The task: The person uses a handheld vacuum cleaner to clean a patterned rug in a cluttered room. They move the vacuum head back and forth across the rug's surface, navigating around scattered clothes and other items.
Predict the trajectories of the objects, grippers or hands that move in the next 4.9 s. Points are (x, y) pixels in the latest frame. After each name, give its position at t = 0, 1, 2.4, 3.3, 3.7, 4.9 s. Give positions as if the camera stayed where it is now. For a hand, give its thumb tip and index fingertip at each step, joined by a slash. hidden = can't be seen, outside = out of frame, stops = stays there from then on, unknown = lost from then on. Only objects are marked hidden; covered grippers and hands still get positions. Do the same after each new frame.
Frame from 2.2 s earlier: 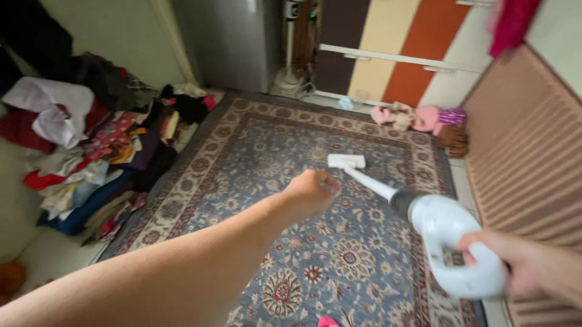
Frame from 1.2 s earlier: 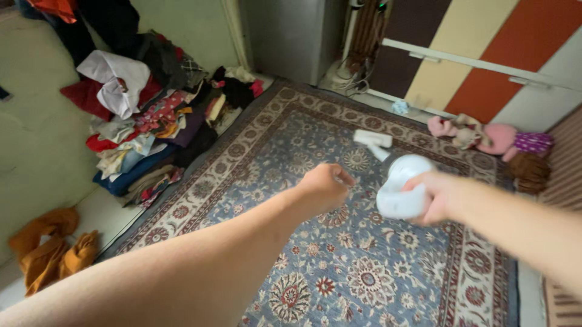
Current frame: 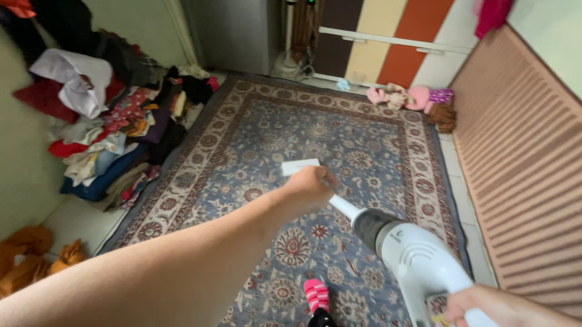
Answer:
white stick vacuum cleaner: hidden (332, 93) hidden (288, 108) (277, 90) (317, 310)
left hand: (329, 191)/(336, 186) (301, 108)/(310, 103) (251, 219)/(264, 208) (210, 105)/(221, 98) (194, 89)/(203, 84) (161, 301)/(189, 281)

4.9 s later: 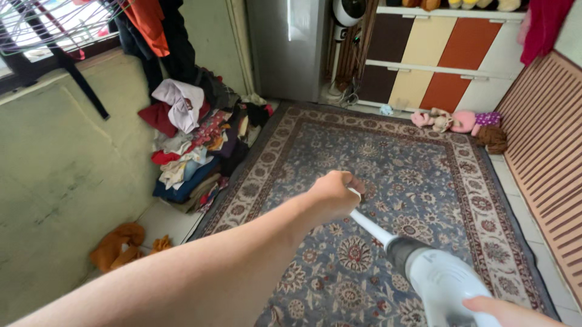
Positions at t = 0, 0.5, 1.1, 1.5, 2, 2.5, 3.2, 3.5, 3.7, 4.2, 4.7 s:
white stick vacuum cleaner: (411, 259) (399, 212) outside outside outside (481, 289) outside outside outside outside outside
left hand: (351, 200)/(361, 193) (362, 233)/(370, 225) outside outside outside (433, 317)/(447, 308) outside outside outside outside (519, 255)/(537, 252)
right hand: (470, 288)/(470, 305) (431, 218)/(439, 234) outside unknown

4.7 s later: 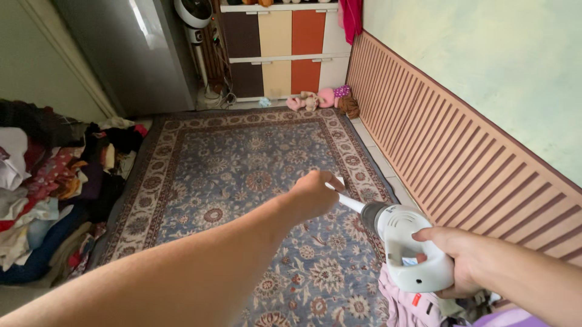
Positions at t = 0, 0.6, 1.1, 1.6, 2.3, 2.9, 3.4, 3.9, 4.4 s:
white stick vacuum cleaner: (382, 219) (371, 147) (357, 104) (349, 105) (339, 183) (309, 190) (268, 117) (233, 96) (255, 122)
left hand: (329, 197)/(341, 190) (330, 133)/(337, 132) (333, 101)/(337, 99) (324, 103)/(328, 101) (312, 163)/(320, 157) (275, 179)/(281, 173) (242, 124)/(247, 120) (215, 122)/(218, 118) (215, 134)/(222, 128)
right hand: (415, 238)/(418, 251) (391, 156)/(393, 165) (365, 104)/(369, 114) (357, 111)/(358, 114) (388, 220)/(387, 222) (354, 210)/(361, 210) (286, 118)/(289, 124) (239, 98)/(244, 102) (274, 132)/(273, 136)

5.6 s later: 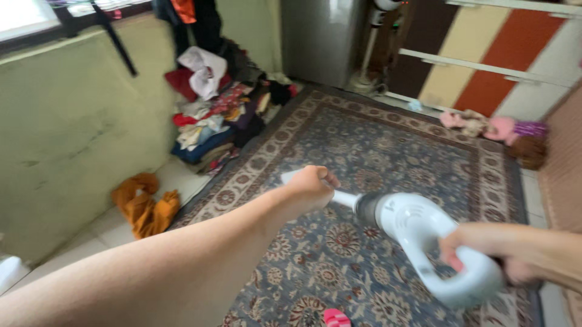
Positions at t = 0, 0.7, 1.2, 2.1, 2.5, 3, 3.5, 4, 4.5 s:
white stick vacuum cleaner: (377, 211) (340, 216) outside outside (340, 312) (267, 224) (365, 282) outside (279, 251)
left hand: (328, 194)/(338, 187) (308, 212)/(321, 204) (399, 313)/(412, 302) outside (324, 318)/(336, 305) (248, 275)/(261, 261) outside/(352, 315) outside (193, 252)/(215, 240)
right hand: (453, 263)/(454, 262) (384, 268)/(377, 262) outside outside outside (297, 236)/(313, 251) (431, 307)/(435, 314) outside (316, 280)/(323, 282)

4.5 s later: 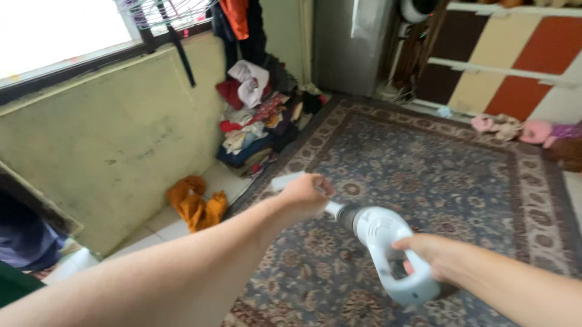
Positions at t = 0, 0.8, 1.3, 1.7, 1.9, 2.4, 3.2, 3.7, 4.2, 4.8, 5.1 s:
white stick vacuum cleaner: (357, 220) (316, 167) (326, 164) (325, 115) (324, 99) (332, 84) (322, 97) (340, 63) (353, 52) (360, 67) (361, 82)
left hand: (319, 201)/(332, 194) (266, 159)/(277, 156) (279, 146)/(290, 144) (280, 118)/(289, 116) (285, 103)/(292, 102) (289, 87)/(296, 85) (282, 83)/(291, 83) (304, 58)/(310, 58) (312, 50)/(315, 50) (317, 52)/(322, 52) (315, 57)/(322, 57)
right hand: (396, 243)/(399, 247) (345, 175)/(349, 180) (360, 176)/(364, 185) (340, 121)/(348, 125) (337, 101)/(345, 106) (346, 84)/(353, 90) (342, 99)/(347, 104) (352, 63)/(356, 68) (361, 49)/(364, 53) (374, 67)/(375, 75) (376, 85)/(379, 91)

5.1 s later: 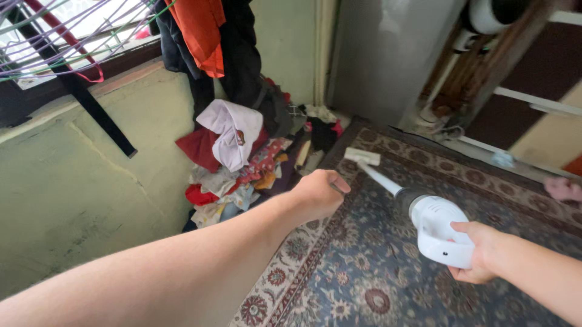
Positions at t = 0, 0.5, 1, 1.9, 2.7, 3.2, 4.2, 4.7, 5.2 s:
white stick vacuum cleaner: (415, 206) outside outside (444, 180) (524, 324) outside outside outside hidden
left hand: (332, 197)/(346, 191) outside outside (374, 229)/(383, 217) outside outside outside outside unknown
right hand: (451, 226)/(455, 239) outside outside (480, 183)/(484, 197) outside unknown

